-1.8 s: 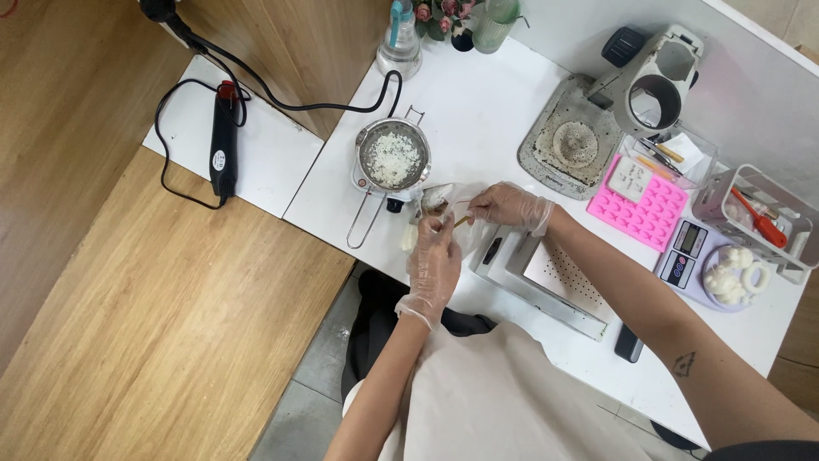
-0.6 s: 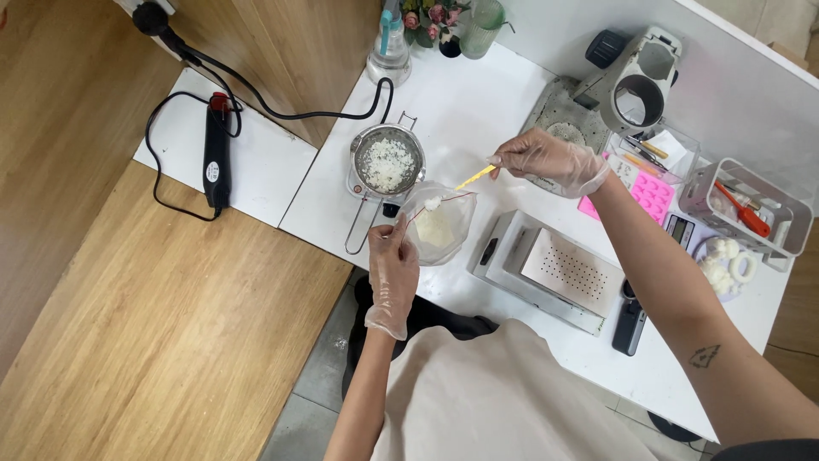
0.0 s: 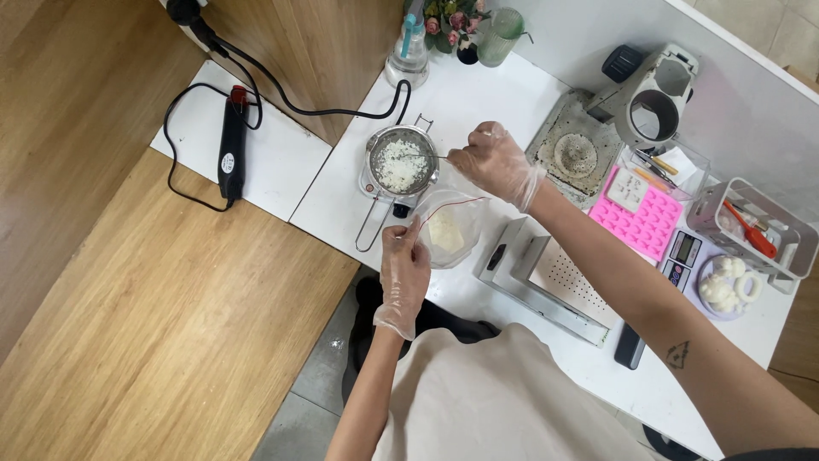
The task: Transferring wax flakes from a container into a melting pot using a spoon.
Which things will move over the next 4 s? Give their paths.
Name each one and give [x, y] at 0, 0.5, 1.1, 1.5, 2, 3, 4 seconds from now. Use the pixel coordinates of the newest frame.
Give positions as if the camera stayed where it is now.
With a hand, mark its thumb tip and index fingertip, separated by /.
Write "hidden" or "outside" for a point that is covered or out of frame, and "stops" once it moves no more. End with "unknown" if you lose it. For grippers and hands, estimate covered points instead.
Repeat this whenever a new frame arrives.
clear zip bag of wax flakes: [448, 228] [455, 228] [445, 222] [452, 222] [457, 230] [447, 230] [453, 285]
small gold spoon: [429, 156] [489, 212] [464, 218] [471, 220] [483, 214] [419, 154] [422, 180]
left hand: [420, 246]/[419, 216] [435, 248]/[431, 218] [470, 248]/[466, 220] [463, 250]/[460, 219] [435, 251]/[431, 218] [421, 250]/[419, 215] [398, 320]/[406, 277]
right hand: [453, 150]/[456, 159] [514, 199]/[512, 200] [461, 221]/[458, 215] [486, 214]/[483, 218] [515, 200]/[511, 213] [442, 154]/[438, 156] [506, 238]/[490, 220]

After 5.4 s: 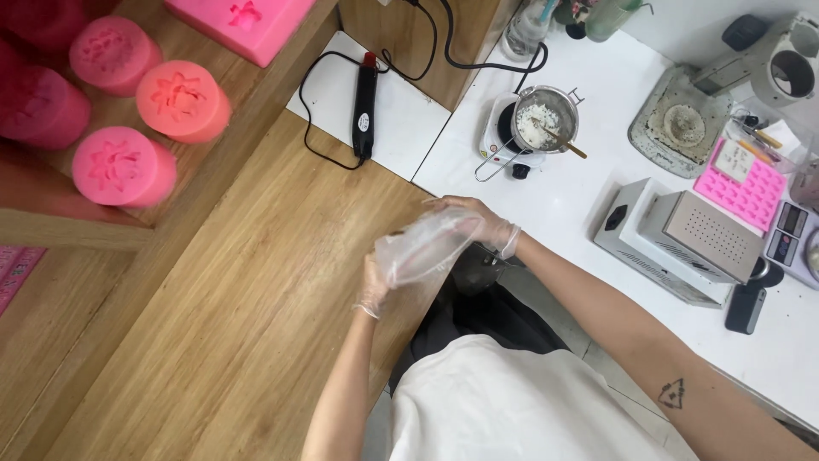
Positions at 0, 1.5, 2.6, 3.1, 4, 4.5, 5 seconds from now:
clear zip bag of wax flakes: [427, 246] [407, 265] stops
left hand: [383, 251]/[389, 250] [381, 279]/[381, 274] [400, 282]/[384, 270] [374, 298]/[381, 261] [400, 307]/[402, 283] [394, 286]/[390, 257] [416, 284]/[411, 252]
right hand: [434, 234]/[425, 212] [428, 248]/[422, 227] [424, 232]/[423, 226] [429, 245]/[419, 229] [439, 267]/[417, 257] [432, 257]/[410, 239] [432, 246]/[441, 244]

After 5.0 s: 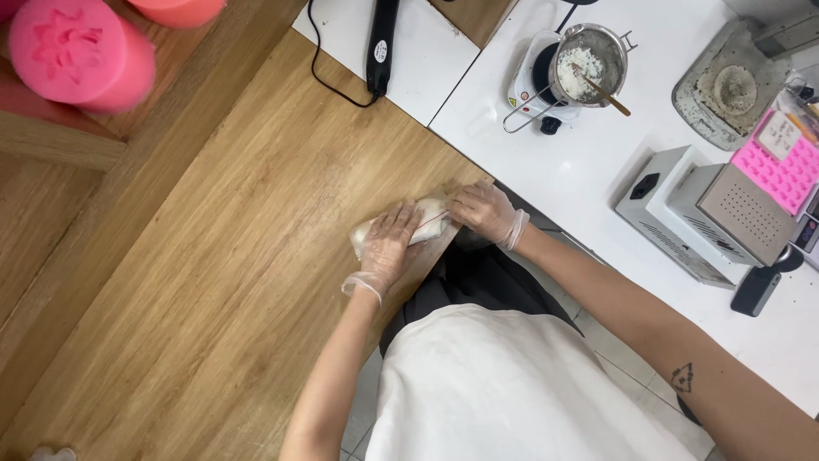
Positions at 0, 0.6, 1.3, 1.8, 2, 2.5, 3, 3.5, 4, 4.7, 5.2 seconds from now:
clear zip bag of wax flakes: [412, 223] [413, 226] [416, 228] [416, 232] [414, 232] [410, 233] [408, 234] [405, 235] stops
left hand: [421, 246]/[420, 211] [429, 225]/[426, 207] [418, 211]/[422, 202] [398, 214]/[402, 208] [395, 215]/[404, 207] [375, 224]/[375, 216] [372, 225]/[368, 215] [362, 223]/[360, 219] [365, 225]/[364, 225] [360, 230]/[363, 225] [358, 230]/[360, 225]
right hand: [445, 207]/[454, 207] [445, 201]/[460, 207] [442, 200]/[451, 205] [437, 196]/[450, 201] [426, 200]/[440, 203] [421, 203]/[436, 201] [419, 200]/[428, 202] [404, 213]/[412, 201] [381, 214]/[389, 214] [382, 217]/[382, 216] [377, 220]/[382, 220]

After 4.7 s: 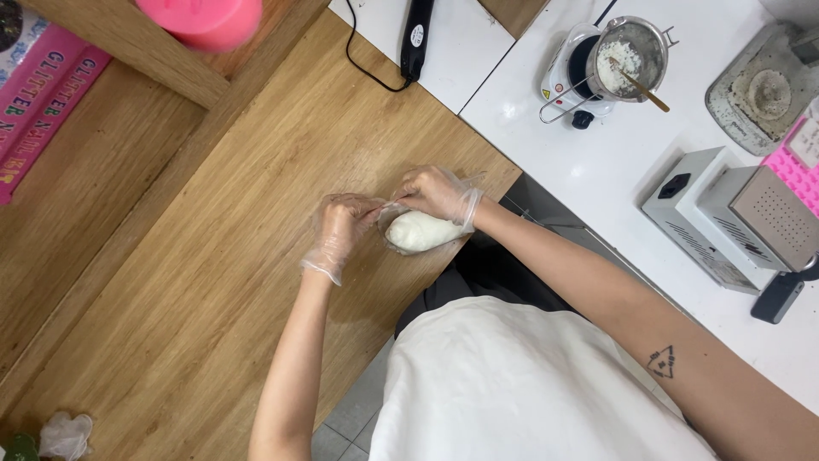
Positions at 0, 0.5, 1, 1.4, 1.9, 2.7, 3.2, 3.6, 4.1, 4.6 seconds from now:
left hand: [381, 215]/[384, 209] [378, 215]/[380, 211] [377, 214]/[378, 213] [395, 216]/[395, 210] [391, 214]/[392, 212] [398, 214]/[399, 213] [395, 210]/[397, 207] [399, 206]/[399, 203] [400, 204]/[402, 204] [400, 204]/[407, 199]
right hand: [402, 204]/[402, 203] [398, 206]/[402, 207] [406, 202]/[410, 200] [404, 206]/[411, 207] [420, 206]/[427, 204] [425, 203]/[428, 205] [427, 200]/[429, 201] [430, 196]/[431, 197] [422, 193]/[425, 192] [430, 191]/[436, 193]

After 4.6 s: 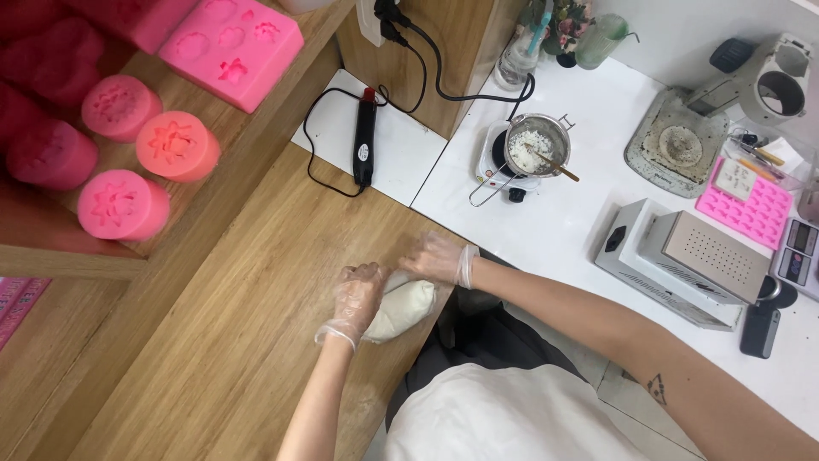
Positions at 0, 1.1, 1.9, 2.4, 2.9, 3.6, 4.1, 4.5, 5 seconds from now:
clear zip bag of wax flakes: [398, 307] [407, 304] [450, 333] [510, 335] [583, 336] [493, 60] [404, 100] hidden hidden
left hand: [382, 280]/[387, 275] [373, 291]/[382, 286] [436, 328]/[441, 309] unknown
right hand: [407, 263]/[413, 263] [406, 264]/[402, 261] [479, 334]/[469, 335] unknown

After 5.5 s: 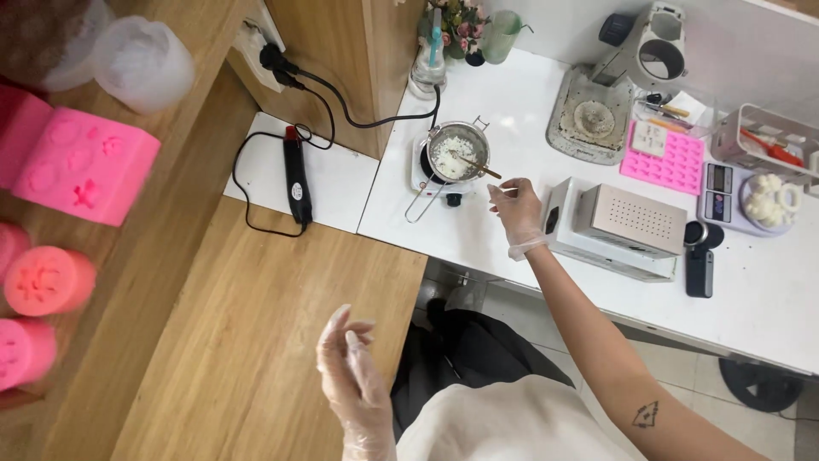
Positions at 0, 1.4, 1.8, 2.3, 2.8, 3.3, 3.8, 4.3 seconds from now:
small gold spoon: [477, 165] [438, 209] [451, 211] [446, 213] [450, 226] [451, 224] [450, 210] [447, 204]
left hand: [355, 344]/[347, 312] [423, 263]/[408, 238] [419, 259]/[409, 239] [418, 257]/[408, 241] [417, 255]/[406, 240] stops
right hand: [490, 188]/[501, 187] [448, 215]/[445, 208] [455, 216]/[456, 216] [457, 217]/[456, 217] [460, 230]/[459, 231] [455, 234]/[456, 235] [459, 212]/[456, 215] [455, 204]/[454, 210]

